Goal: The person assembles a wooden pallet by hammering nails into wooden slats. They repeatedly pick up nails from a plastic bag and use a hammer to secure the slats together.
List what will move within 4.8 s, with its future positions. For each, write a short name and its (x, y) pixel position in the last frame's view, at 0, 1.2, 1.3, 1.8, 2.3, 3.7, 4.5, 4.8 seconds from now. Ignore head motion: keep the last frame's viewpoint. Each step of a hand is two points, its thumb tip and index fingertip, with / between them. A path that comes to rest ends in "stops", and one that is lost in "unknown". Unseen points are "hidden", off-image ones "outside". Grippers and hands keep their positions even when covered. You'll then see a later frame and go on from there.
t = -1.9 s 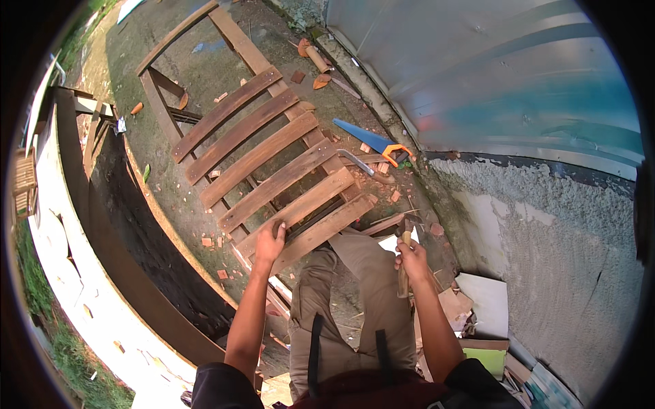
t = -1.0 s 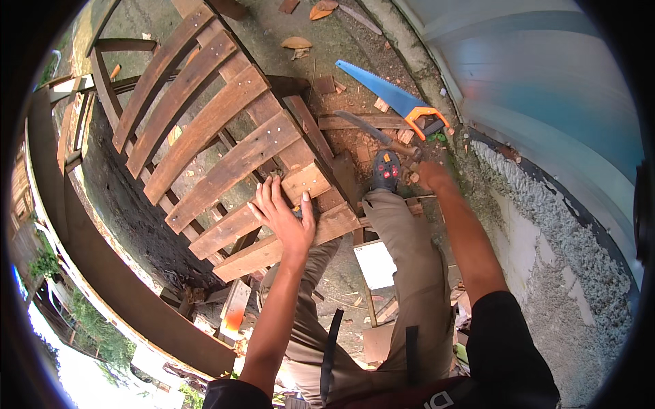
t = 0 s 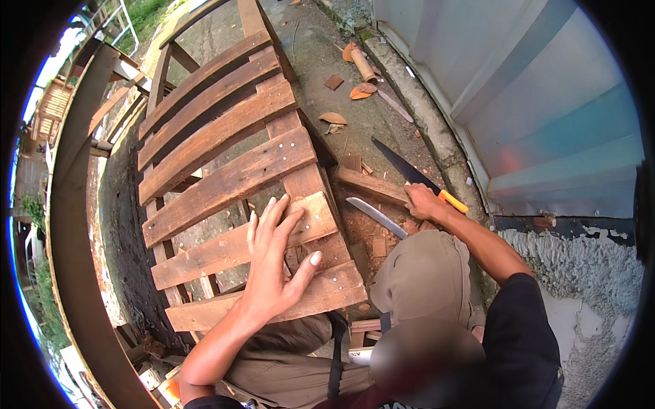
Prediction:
short thick wooden plank: (377, 188) (300, 103) (310, 98) (336, 64) (264, 155) (351, 67) outside outside
left hand: (315, 251)/(297, 205) (263, 135)/(239, 108) (269, 132)/(243, 107) (271, 121)/(246, 104) (230, 171)/(242, 149) (251, 24)/(229, 19) (276, 32)/(248, 44) (273, 35)/(247, 47)
right hand: (411, 204)/(411, 192) (294, 122)/(310, 108) (301, 116)/(318, 103) (336, 67)/(349, 65) (286, 115)/(275, 122) (348, 86)/(353, 86) (362, 55)/(372, 76) (334, 38)/(348, 51)

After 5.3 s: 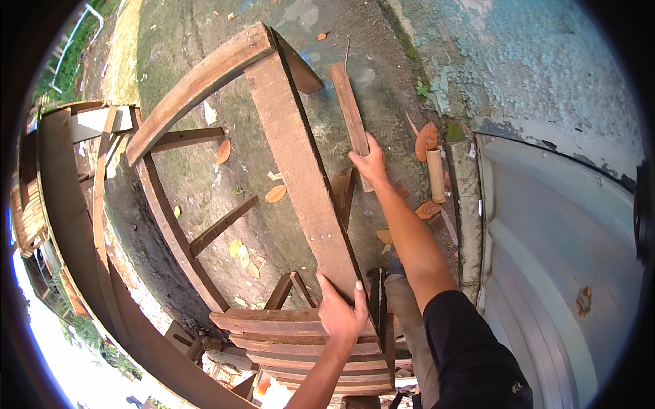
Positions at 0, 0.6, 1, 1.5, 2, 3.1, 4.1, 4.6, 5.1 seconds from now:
short thick wooden plank: (352, 123) (343, 126) (342, 125) (352, 124) (393, 178) (381, 354) outside outside (365, 407)
left hand: (359, 282)/(315, 266) (360, 291)/(315, 278) (362, 290)/(316, 276) (367, 283)/(321, 267) (370, 276)/(324, 260) (339, 380)/(341, 362) outside outside/(349, 404) outside/(374, 408)
right hand: (352, 152)/(367, 130) (346, 142)/(359, 132) (344, 161)/(360, 143) (356, 155)/(366, 144) (402, 201)/(405, 197) (386, 383)/(388, 366) outside outside outside

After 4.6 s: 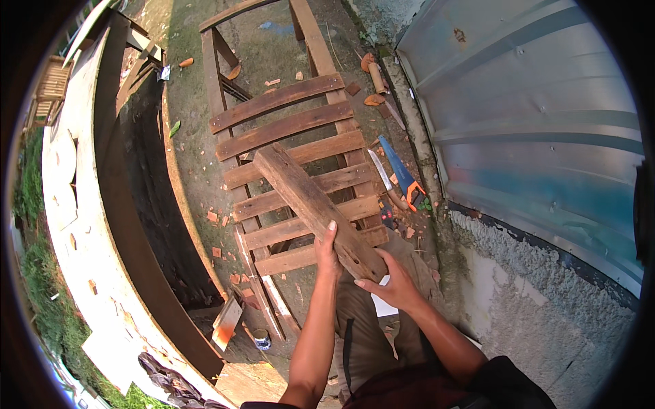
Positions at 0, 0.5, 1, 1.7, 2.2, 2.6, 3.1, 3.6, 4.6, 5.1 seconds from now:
short thick wooden plank: (318, 211) (355, 207) (367, 188) (372, 194) (362, 215) (345, 249) (315, 242) (306, 191) outside outside
blue hand saw with orange handle: (401, 172) (401, 172) (401, 172) (393, 170) (441, 175) (470, 186) (422, 89) (412, 81) outside outside
left hand: (330, 223)/(336, 216) (378, 235)/(367, 222) (380, 219)/(373, 207) (394, 230)/(388, 218) (386, 260)/(373, 231) (362, 293)/(324, 245) (326, 270)/(305, 248) (332, 221)/(300, 204) outside/(239, 4) outside
right hand: (360, 282)/(375, 249) (382, 276)/(392, 249) (411, 214)/(413, 220) (408, 194)/(409, 196) (456, 193)/(456, 194) (479, 199)/(476, 202) (413, 87)/(425, 103) (402, 78)/(407, 89) outside outside

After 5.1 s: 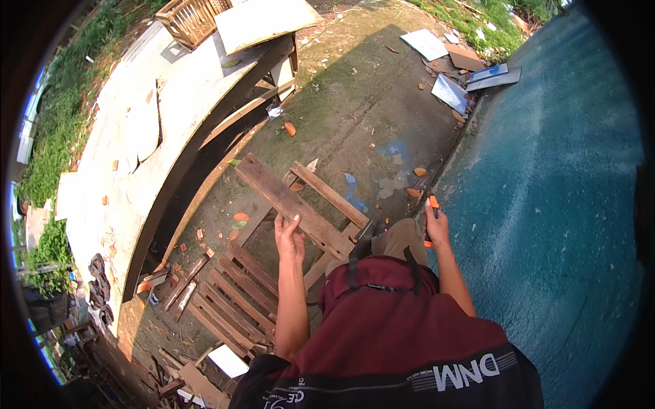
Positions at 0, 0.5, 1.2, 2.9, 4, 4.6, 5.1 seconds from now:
short thick wooden plank: (294, 208) (334, 173) (348, 174) (337, 194) stops
blue hand saw with orange handle: (430, 210) (377, 137) (336, 120) (319, 145) stops
left hand: (297, 216)/(285, 208) (350, 175)/(329, 179) (358, 176)/(344, 179) (354, 221)/(355, 234) (349, 219)/(353, 233) stops
right hand: (428, 201)/(422, 215) (381, 138)/(388, 140) (356, 131)/(352, 125) (308, 183)/(300, 177) stops

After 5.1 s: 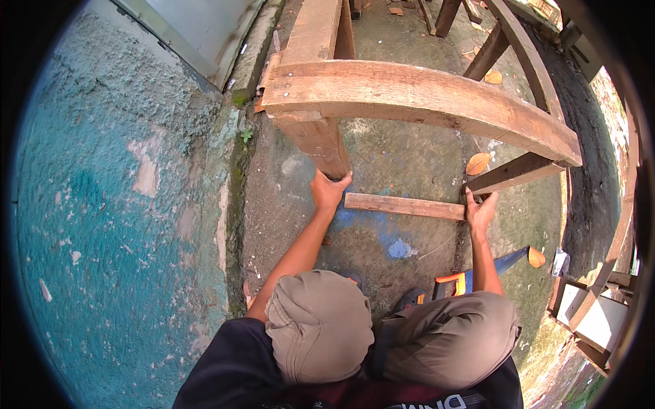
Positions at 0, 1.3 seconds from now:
left hand: (351, 172)/(327, 162) (363, 208)/(353, 186)
right hand: (468, 189)/(485, 186) (482, 200)/(489, 188)

